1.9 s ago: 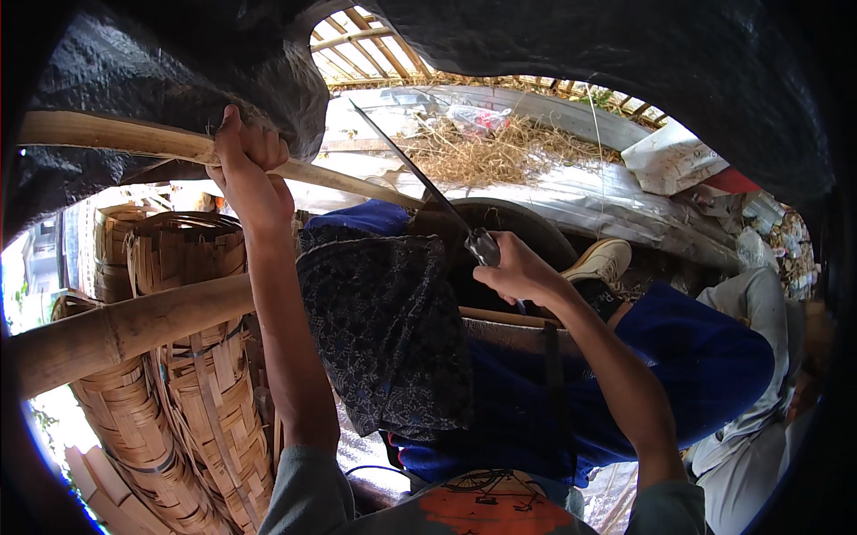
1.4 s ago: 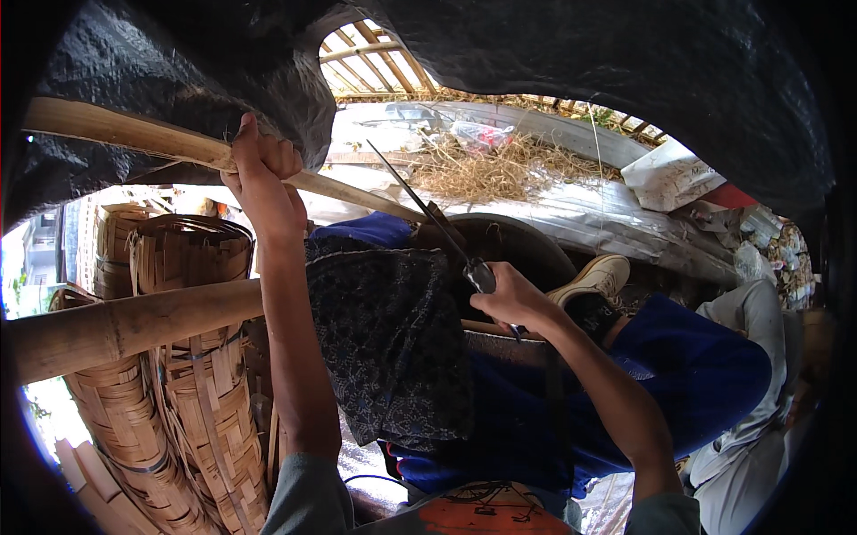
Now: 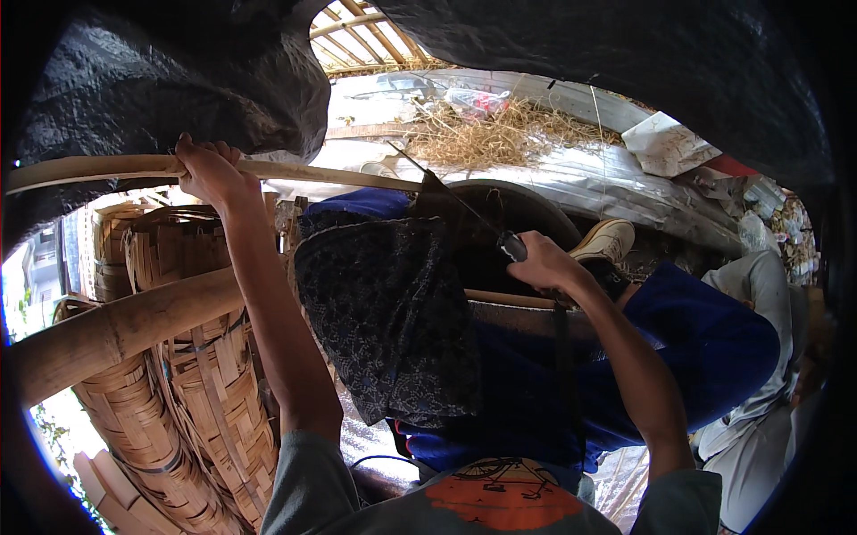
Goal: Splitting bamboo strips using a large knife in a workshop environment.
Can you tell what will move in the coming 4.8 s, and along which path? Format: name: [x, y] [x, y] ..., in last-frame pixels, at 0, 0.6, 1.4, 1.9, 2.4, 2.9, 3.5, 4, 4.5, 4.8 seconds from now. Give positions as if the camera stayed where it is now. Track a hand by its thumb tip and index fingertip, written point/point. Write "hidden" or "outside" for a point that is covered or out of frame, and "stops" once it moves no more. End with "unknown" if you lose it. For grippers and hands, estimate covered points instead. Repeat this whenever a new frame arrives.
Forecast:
long bamboo strip: [238, 169] [240, 155] [193, 185] [261, 171] [260, 180] [215, 177] [244, 173] [160, 96] [101, 107] [82, 108]
large knife: [466, 206] [471, 215] [487, 195] [508, 196] [487, 241] [490, 242] [533, 182] [497, 191] [497, 180] [425, 144]
left hand: [187, 135]/[197, 165] [195, 122]/[208, 147] [122, 162]/[136, 198] [210, 121]/[225, 166] [196, 137]/[213, 172] [144, 163]/[148, 171] [204, 131]/[223, 175] [121, 95]/[182, 79] [49, 112]/[114, 58] unknown
right hand: [515, 270]/[520, 264] [517, 278]/[519, 268] [535, 266]/[538, 258] [545, 271]/[557, 267] [530, 299]/[537, 283] [535, 301]/[541, 286] [570, 265]/[576, 258] [549, 273]/[558, 267] [550, 275]/[561, 274] [505, 308]/[513, 299]

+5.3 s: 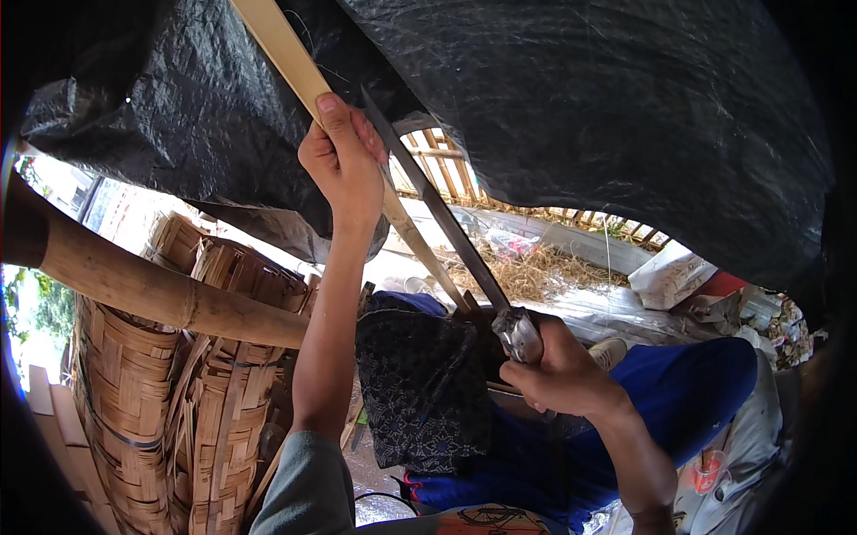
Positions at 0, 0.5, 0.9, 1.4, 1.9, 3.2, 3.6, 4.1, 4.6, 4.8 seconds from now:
long bamboo strip: [348, 140] [358, 133] [353, 134] [334, 148] [313, 178] [340, 235] [336, 228] [277, 126] [299, 28] [309, 26]
large knife: [462, 246] [468, 240] [500, 278] [482, 286] [471, 330] [475, 321] [476, 318] [498, 296] [526, 224] [512, 160]
left hand: [326, 97]/[363, 135] [340, 91]/[373, 125] [301, 108]/[355, 126] [301, 134]/[340, 166] [241, 153]/[296, 172] [270, 156]/[275, 210] [271, 150]/[274, 199] [293, 122]/[320, 141] [296, 51]/[358, 65] [318, 41]/[348, 58]
right hand: [505, 367]/[512, 355] [498, 377]/[502, 364] [518, 397]/[524, 383] [498, 416]/[500, 396] [494, 414]/[491, 400] [495, 380]/[499, 383] [505, 371]/[507, 371] [528, 370]/[533, 371] [554, 340]/[560, 338] [553, 314]/[559, 296]

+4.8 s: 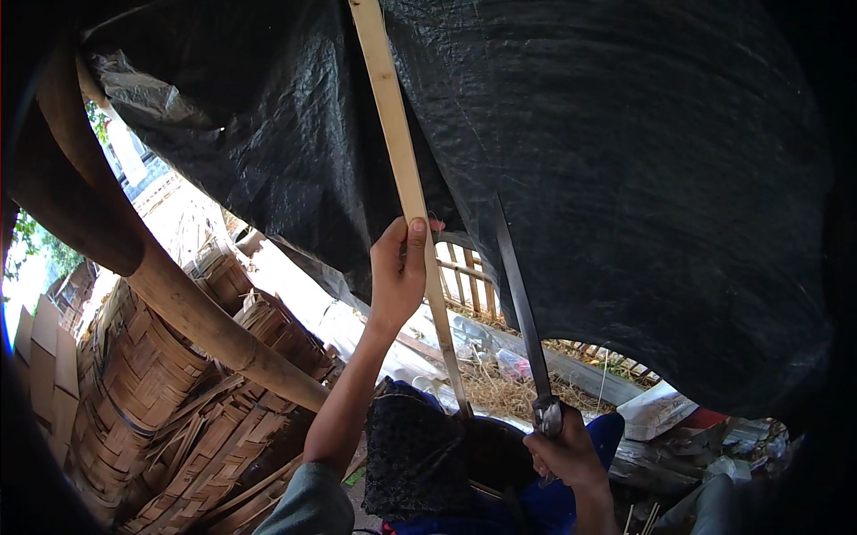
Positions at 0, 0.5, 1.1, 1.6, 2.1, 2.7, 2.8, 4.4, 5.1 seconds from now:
long bamboo strip: [411, 198] [437, 211] [422, 207] [466, 188] [466, 187] [581, 153] [597, 157] [445, 425] [402, 443]
large knife: [528, 328] [491, 292] [482, 366] [560, 264] [559, 207] [762, 274] [771, 286] [556, 389] [529, 395]
left hand: [418, 223]/[433, 231] [443, 234]/[435, 237] [430, 230]/[422, 239] [472, 234]/[462, 237] [469, 230]/[466, 227] [580, 151]/[578, 179] [596, 150]/[591, 178] [406, 450]/[412, 457] [292, 406]/[328, 410]
right hand: [527, 439]/[535, 428] [500, 425]/[507, 404] [496, 465]/[498, 453] [560, 409]/[566, 394] [577, 364]/[596, 343] [691, 434]/[713, 401] [696, 442]/[717, 412] [547, 440]/[554, 443] [522, 436]/[528, 437]

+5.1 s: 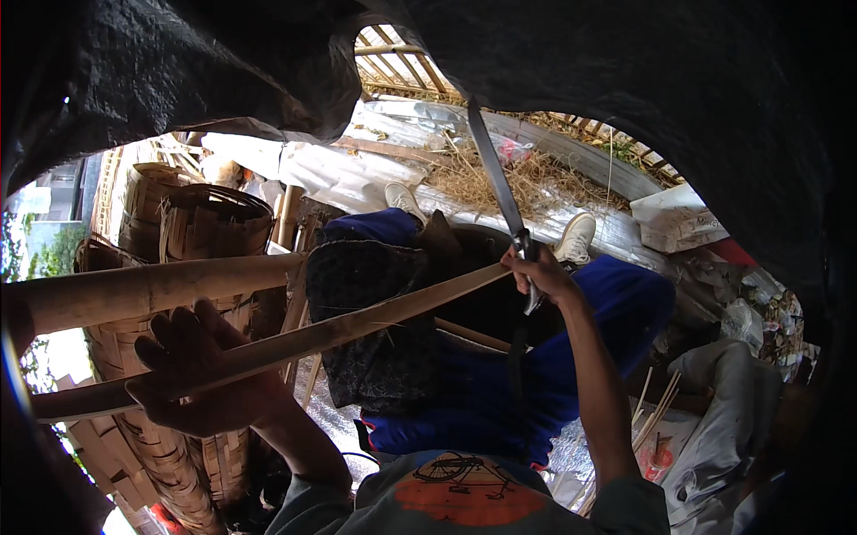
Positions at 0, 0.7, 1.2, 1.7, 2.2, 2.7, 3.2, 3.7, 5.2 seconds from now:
long bamboo strip: [295, 344] [229, 277] [226, 265] [250, 242] [256, 207] [263, 208] [272, 204] [281, 181] [285, 186]
large knife: [506, 201] [513, 227] [493, 232] [453, 244] [458, 239] [463, 231] [450, 229] [454, 232] [443, 232]
left hand: [139, 372]/[163, 361] [117, 266]/[128, 224] [98, 278]/[123, 247] [199, 205]/[230, 230] [265, 163]/[272, 208] [271, 163]/[278, 208] [257, 165]/[272, 197] [278, 143]/[290, 179] [261, 149]/[280, 174]
right hand: [504, 263]/[513, 263] [509, 296]/[503, 277] [498, 303]/[491, 285] [468, 304]/[479, 293] [479, 302]/[486, 288] [480, 297]/[488, 283] [470, 296]/[477, 286] [473, 292]/[480, 286] [469, 288]/[475, 286]

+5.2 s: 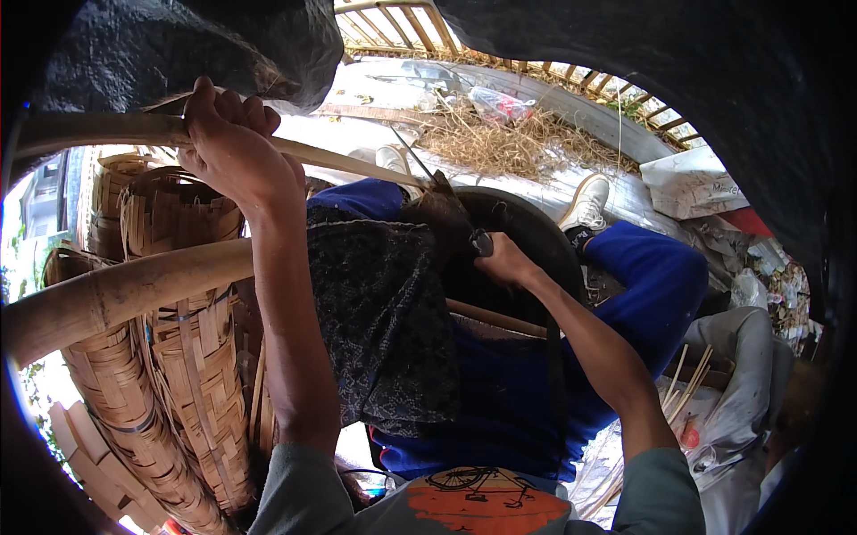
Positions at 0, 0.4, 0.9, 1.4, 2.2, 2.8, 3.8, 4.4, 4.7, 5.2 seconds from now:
long bamboo strip: [234, 136] [244, 133] [243, 141] [239, 158] [234, 152] [262, 145] [259, 157] [277, 154] [269, 145] [211, 171]
large knife: [445, 194] [444, 204] [430, 143] [423, 130] [459, 202] [433, 181] [453, 200] [459, 201] [459, 190] [442, 165]
left hand: [201, 89]/[226, 118] [188, 85]/[205, 128] [174, 91]/[190, 139] [174, 114]/[192, 154] [210, 100]/[219, 150] [218, 97]/[234, 138] [223, 107]/[240, 158] [226, 103]/[250, 152] [226, 96]/[248, 149] [217, 125]/[242, 163]
right hand: [479, 259]/[486, 256] [476, 269]/[480, 267] [452, 236]/[462, 235] [457, 230]/[465, 230] [490, 269]/[498, 254] [471, 257]/[473, 244] [478, 271]/[484, 261] [478, 270]/[486, 266] [472, 271]/[475, 268] [469, 257]/[475, 251]

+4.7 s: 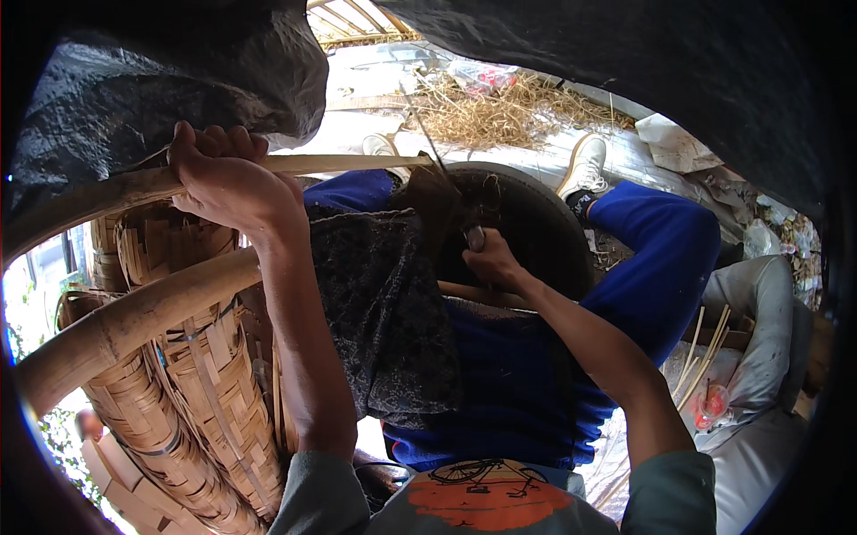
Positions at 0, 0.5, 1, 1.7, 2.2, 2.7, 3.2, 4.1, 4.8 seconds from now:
long bamboo strip: [228, 169] [182, 203] [187, 192] [180, 188] [216, 180] [215, 183] [214, 178] [214, 177] [222, 168]
large knife: [446, 174] [423, 151] [426, 148] [432, 180] [426, 168] [428, 157] [428, 143] [415, 157] [394, 135]
left hand: [180, 132]/[208, 177] [180, 159]/[208, 190] [175, 153]/[199, 183] [175, 147]/[198, 169] [177, 144]/[212, 169] [171, 150]/[203, 179] [177, 142]/[206, 173] [177, 138]/[201, 172] [167, 134]/[189, 168]
right hand: [469, 254]/[473, 251] [463, 241]/[470, 234] [465, 241]/[470, 233] [466, 245]/[474, 244] [463, 242]/[468, 240] [461, 234]/[467, 229] [460, 229]/[465, 222] [451, 237]/[454, 230] [447, 230]/[453, 226]

